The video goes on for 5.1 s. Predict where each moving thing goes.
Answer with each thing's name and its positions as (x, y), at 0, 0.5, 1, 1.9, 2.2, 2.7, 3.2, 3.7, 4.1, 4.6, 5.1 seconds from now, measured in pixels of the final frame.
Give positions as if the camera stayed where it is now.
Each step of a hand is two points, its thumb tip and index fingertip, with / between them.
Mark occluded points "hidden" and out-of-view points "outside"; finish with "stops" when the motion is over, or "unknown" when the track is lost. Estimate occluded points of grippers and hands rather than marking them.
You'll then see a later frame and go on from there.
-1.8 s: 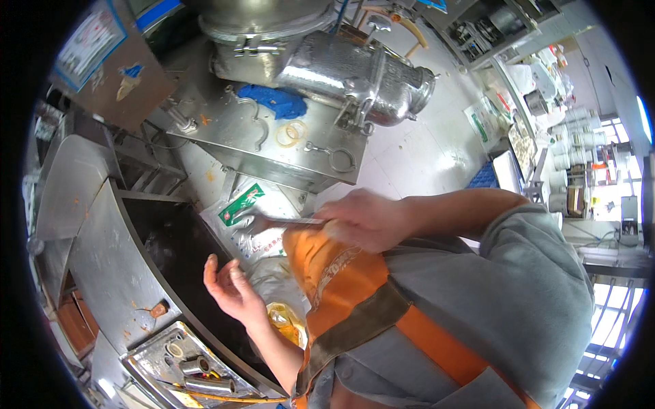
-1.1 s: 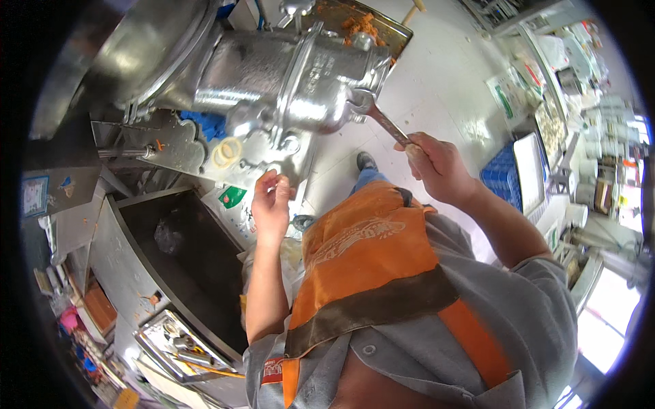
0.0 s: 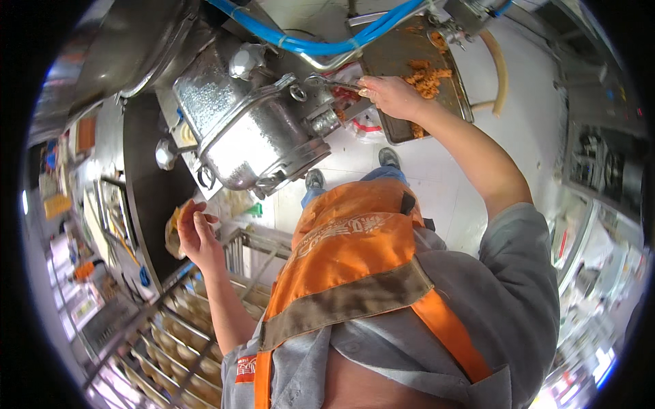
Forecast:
steel open-end wrench: (341, 85) (324, 93) (334, 110) (301, 127) (290, 126) (290, 121) (280, 123) (284, 120) (365, 91) (310, 85) (325, 97)
steel clamp ring nut: (298, 92) hidden hidden (284, 106) (280, 106) (279, 100) (276, 101) (283, 98) (290, 96) (297, 93) (296, 96)
left hand: (196, 214)/(192, 202) (245, 291)/(232, 281) (254, 292)/(240, 282) (252, 297)/(238, 284) (236, 282)/(224, 267) (232, 264)/(225, 246) (237, 273)/(228, 256) (240, 274)/(232, 256) (253, 273)/(247, 256) (280, 270)/(269, 258) (257, 254)/(243, 241)
right hand: (368, 92)/(363, 85) (344, 95)/(339, 89) (350, 112)/(347, 111) (319, 147)/(310, 129) (308, 149)/(301, 133) (299, 144)/(296, 134) (291, 143)/(286, 132) (303, 140)/(298, 135) (388, 106)/(382, 98) (341, 79)/(329, 74) (340, 96)/(337, 107)

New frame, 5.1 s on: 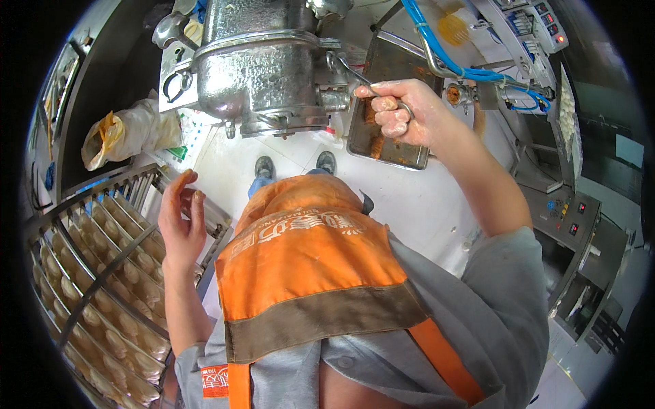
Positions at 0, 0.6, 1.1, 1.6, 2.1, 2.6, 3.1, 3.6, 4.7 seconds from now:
steel open-end wrench: (362, 80) (375, 71) (329, 66) hidden hidden hidden (355, 104) (378, 64) (360, 77)
left hand: (196, 195)/(188, 174) (193, 170)/(187, 147) (309, 100)/(341, 53) (310, 69)/(323, 58) (334, 26)/(323, 19) (326, 23)/(344, 18) (344, 50)/(368, 42) (242, 108)/(258, 92) (168, 227)/(164, 208)
right hand: (375, 88)/(366, 94) (384, 71)/(368, 77) (334, 66)/(318, 65) (307, 57)/(297, 59) (310, 25)/(307, 21) (331, 19)/(337, 18) (353, 78)/(351, 92) (404, 79)/(401, 79) (375, 89)/(369, 95)

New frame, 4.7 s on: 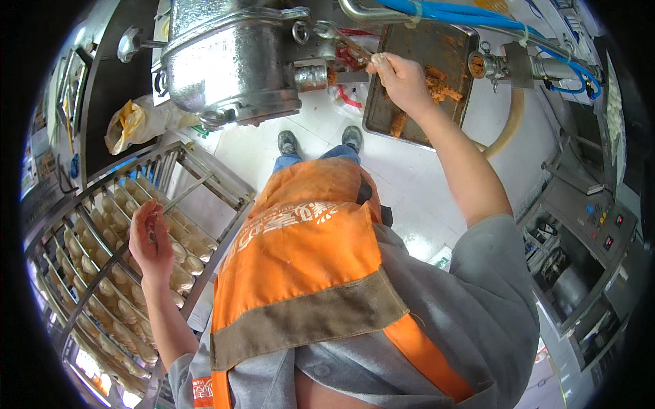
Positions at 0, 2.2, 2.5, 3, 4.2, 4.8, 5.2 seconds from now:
steel open-end wrench: (354, 47) (368, 49) (369, 44) (281, 93) (311, 45) (313, 40) (314, 36)
left hand: (155, 218)/(151, 201) (188, 210)/(188, 200) (188, 205)/(188, 194) (165, 180)/(163, 161) (162, 157)/(167, 135) (163, 195)/(164, 176) (165, 204)/(163, 186)
right hand: (372, 60)/(370, 67) (402, 49)/(404, 80) (397, 48)/(405, 85) (271, 121)/(260, 118) (330, 50)/(327, 59) (370, 40)/(382, 42) (377, 32)/(381, 28)

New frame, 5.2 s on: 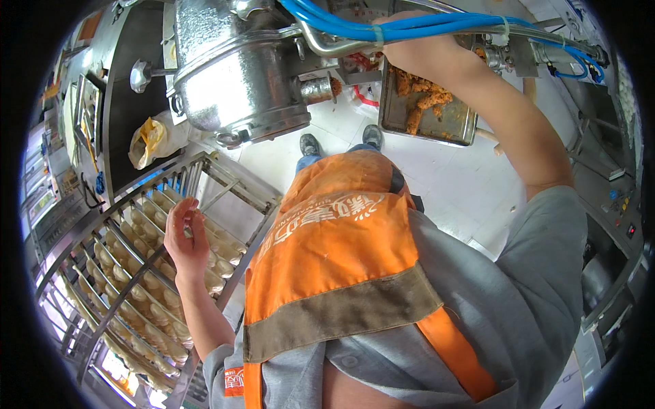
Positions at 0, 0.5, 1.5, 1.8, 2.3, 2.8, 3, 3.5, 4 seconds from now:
steel open-end wrench: (312, 52) (310, 48) hidden hidden (393, 77) (373, 113) (360, 87) (324, 84) (330, 64)
left hand: (192, 216)/(190, 200) (196, 223)/(194, 209) (219, 201)/(219, 190) (215, 205)/(215, 195) (324, 133)/(328, 118) (359, 104)/(345, 95) (304, 150)/(296, 127) (245, 212)/(239, 194) (214, 223)/(207, 204)
right hand: (374, 37)/(377, 33) (323, 24)/(347, 40) (184, 84)/(208, 75) (199, 68)/(225, 65) (476, 69)/(466, 78) (393, 131)/(387, 129) (379, 105)/(375, 106) (328, 98)/(322, 91) (345, 78)/(343, 71)

